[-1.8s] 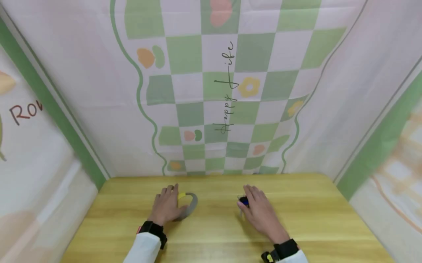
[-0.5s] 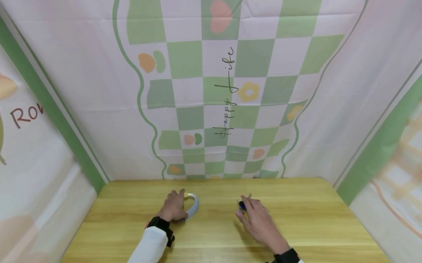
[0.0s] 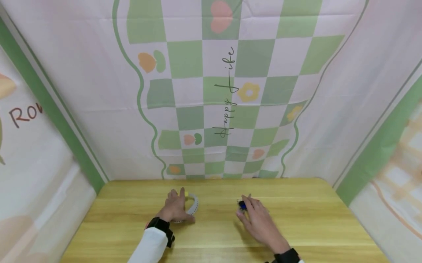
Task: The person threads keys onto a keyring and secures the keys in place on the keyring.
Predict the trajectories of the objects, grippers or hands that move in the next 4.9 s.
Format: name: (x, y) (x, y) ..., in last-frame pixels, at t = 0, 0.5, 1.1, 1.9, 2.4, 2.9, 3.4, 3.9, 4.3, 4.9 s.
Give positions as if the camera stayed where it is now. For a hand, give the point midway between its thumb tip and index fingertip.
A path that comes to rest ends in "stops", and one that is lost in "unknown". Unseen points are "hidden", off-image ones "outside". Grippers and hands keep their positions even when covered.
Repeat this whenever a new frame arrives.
metal key organizer ring with yellow handle: (189, 205) (191, 199) (193, 199) (193, 199) (193, 199) (193, 199) (195, 200) (196, 200) stops
key with yellow tag: hidden hidden (257, 208) (257, 208) (257, 209) (258, 209) (258, 206) (259, 206) (258, 206) (250, 202)
left hand: (198, 203) (194, 200) (199, 200) (200, 200) (200, 200) (201, 200) (202, 201) (204, 201) (205, 203) (207, 204)
right hand: (248, 204) (255, 200) (261, 204) (273, 209) (274, 210) (274, 212) (274, 202) (271, 196) (270, 193) (260, 191)

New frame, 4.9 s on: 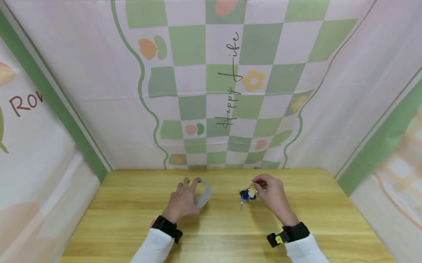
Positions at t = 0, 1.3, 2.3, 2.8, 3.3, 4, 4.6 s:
metal key organizer ring with yellow handle: (200, 193) (204, 192) (207, 193) (211, 194) (213, 196) stops
key with yellow tag: (252, 194) (244, 195) (233, 197) (231, 195) (228, 197) (224, 200) hidden
left hand: (209, 195) (212, 194) (214, 195) (219, 197) (221, 198) stops
right hand: (262, 183) (254, 184) (244, 186) (240, 187) (236, 188) (234, 189) (233, 190)

